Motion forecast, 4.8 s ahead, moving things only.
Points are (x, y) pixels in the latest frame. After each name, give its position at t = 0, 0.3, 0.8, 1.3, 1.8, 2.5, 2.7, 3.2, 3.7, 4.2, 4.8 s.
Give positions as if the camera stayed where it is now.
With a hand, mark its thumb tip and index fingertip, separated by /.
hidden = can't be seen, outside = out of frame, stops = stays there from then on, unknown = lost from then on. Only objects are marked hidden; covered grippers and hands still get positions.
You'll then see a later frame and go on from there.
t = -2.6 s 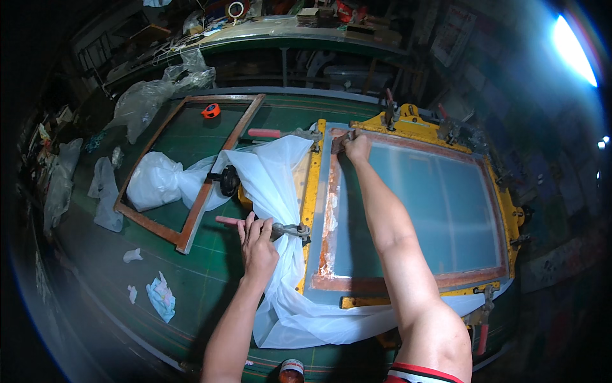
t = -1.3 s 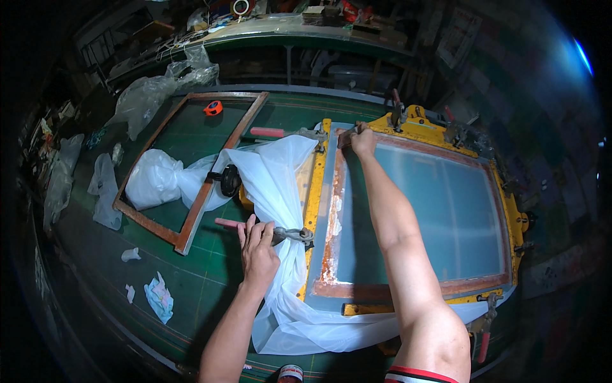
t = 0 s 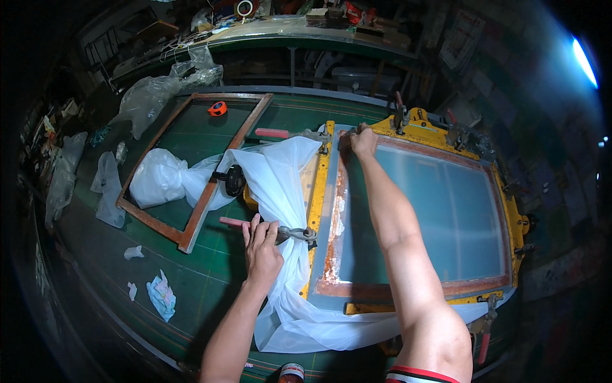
flat brown scraper card: (346, 140) (344, 143) (346, 141) (347, 142) (345, 155) (340, 166) (342, 169) (343, 180) (340, 190) (337, 199) (339, 213)
right hand: (355, 133)/(359, 127) (353, 135)/(358, 129) (354, 134)/(359, 130) (357, 137)/(358, 136) (351, 149)/(354, 151) (347, 162)/(351, 164) (348, 164)/(352, 165) (348, 173)/(352, 175) (347, 186)/(350, 188) (347, 193)/(352, 191) (347, 209)/(352, 206)

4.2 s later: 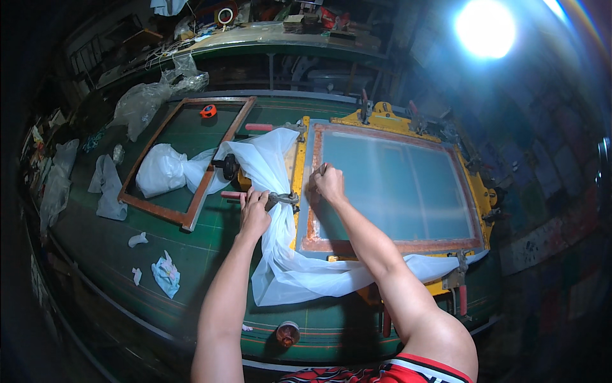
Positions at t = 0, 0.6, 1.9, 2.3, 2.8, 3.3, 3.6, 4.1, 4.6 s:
flat brown scraper card: (315, 178) (317, 188) (315, 208) (314, 216) (316, 226) (322, 209) (320, 178) (321, 130) (320, 128)
right hand: (322, 172)/(326, 171) (323, 184)/(327, 183) (318, 210)/(326, 200) (316, 219)/(327, 203) (321, 226)/(331, 211) (329, 207)/(336, 195) (326, 174)/(333, 167) (328, 134)/(325, 129) (327, 131)/(322, 126)

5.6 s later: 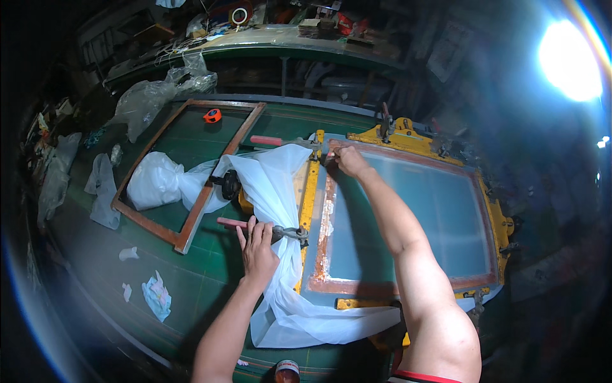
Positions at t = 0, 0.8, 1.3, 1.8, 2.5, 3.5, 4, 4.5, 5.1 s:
flat brown scraper card: (332, 157) (320, 262) (327, 224) (330, 150) (335, 144) (327, 215) (323, 271) (337, 242) (326, 219)
right hand: (339, 159)/(335, 154) (329, 257)/(321, 253) (344, 223)/(337, 216) (342, 153)/(334, 144) (341, 145)/(339, 142) (335, 217)/(338, 213) (329, 272)/(335, 271) (344, 241)/(344, 244) (333, 219)/(336, 217)

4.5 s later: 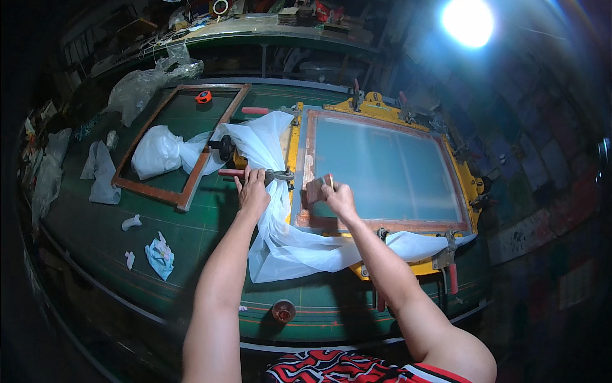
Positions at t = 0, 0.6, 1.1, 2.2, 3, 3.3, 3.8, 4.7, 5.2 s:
flat brown scraper card: (318, 189) (308, 171) (307, 204) (309, 149) (316, 132) (312, 114) (312, 122) (308, 225) (359, 205)
right hand: (323, 187)/(324, 191) (313, 170)/(316, 170) (312, 204)/(318, 202) (315, 148)/(315, 147) (323, 132)/(322, 129) (317, 115)/(318, 111) (318, 122)/(318, 117) (323, 231)/(314, 223) (363, 210)/(359, 212)

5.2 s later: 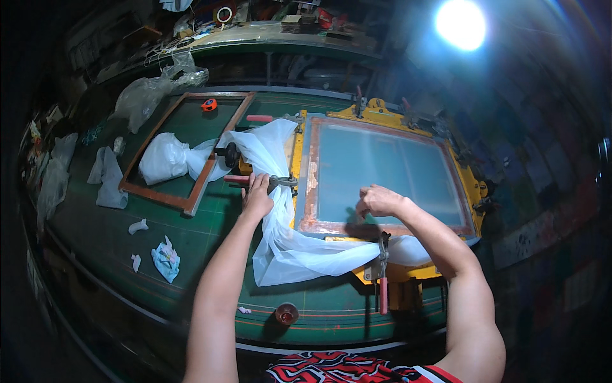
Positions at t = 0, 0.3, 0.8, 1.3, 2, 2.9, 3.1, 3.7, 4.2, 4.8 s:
flat brown scraper card: (361, 210) (308, 222) (391, 214) (389, 301) (430, 343) (495, 311) (504, 292) (518, 260) (524, 249) (513, 215)
small amber glass bottle with label: (286, 314) (286, 314) (286, 314) (284, 312) (420, 360) (500, 322) (511, 303) (527, 268) (535, 253) (527, 216)
left hand: (265, 199)/(265, 175) (261, 206)/(265, 184) (254, 312)/(262, 293) (297, 316)/(277, 298) (408, 367)/(403, 350) (478, 332)/(484, 316) (490, 314)/(495, 298) (496, 282)/(497, 276) (514, 271)/(515, 265) (505, 242)/(505, 236)
right hand: (366, 215)/(362, 217) (321, 218)/(312, 218) (403, 219)/(401, 210) (403, 302)/(410, 284) (421, 363)/(428, 344) (486, 328)/(490, 316) (499, 309)/(500, 297) (518, 274)/(516, 265) (527, 260)/(522, 251) (519, 226)/(512, 220)

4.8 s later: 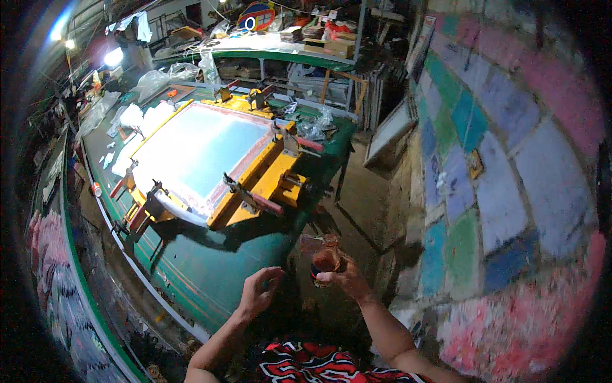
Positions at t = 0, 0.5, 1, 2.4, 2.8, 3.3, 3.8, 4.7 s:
flat brown scraper card: (313, 246) (316, 153) (357, 102) (311, 93) (310, 91) (293, 84) (276, 84) (240, 79)
small amber glass bottle with label: (326, 261) (337, 158) (369, 105) (319, 91) (317, 88) (302, 84) (289, 80) (246, 76)
small bottle cap: hidden hidden hidden (260, 126) (254, 133) (299, 85) (287, 82) hidden
left hand: (274, 282)/(280, 272) (295, 216)/(298, 204) (344, 144)/(339, 136) (261, 123)/(257, 130) (258, 133)/(257, 138) (303, 85)/(298, 86) (290, 82)/(287, 82) (267, 80)/(257, 82)
right hand: (320, 277)/(319, 258) (338, 173)/(330, 159) (371, 107)/(363, 106) (323, 92)/(315, 96) (320, 89)/(312, 93) (309, 88)/(295, 87) (292, 88)/(280, 84) (252, 80)/(243, 80)

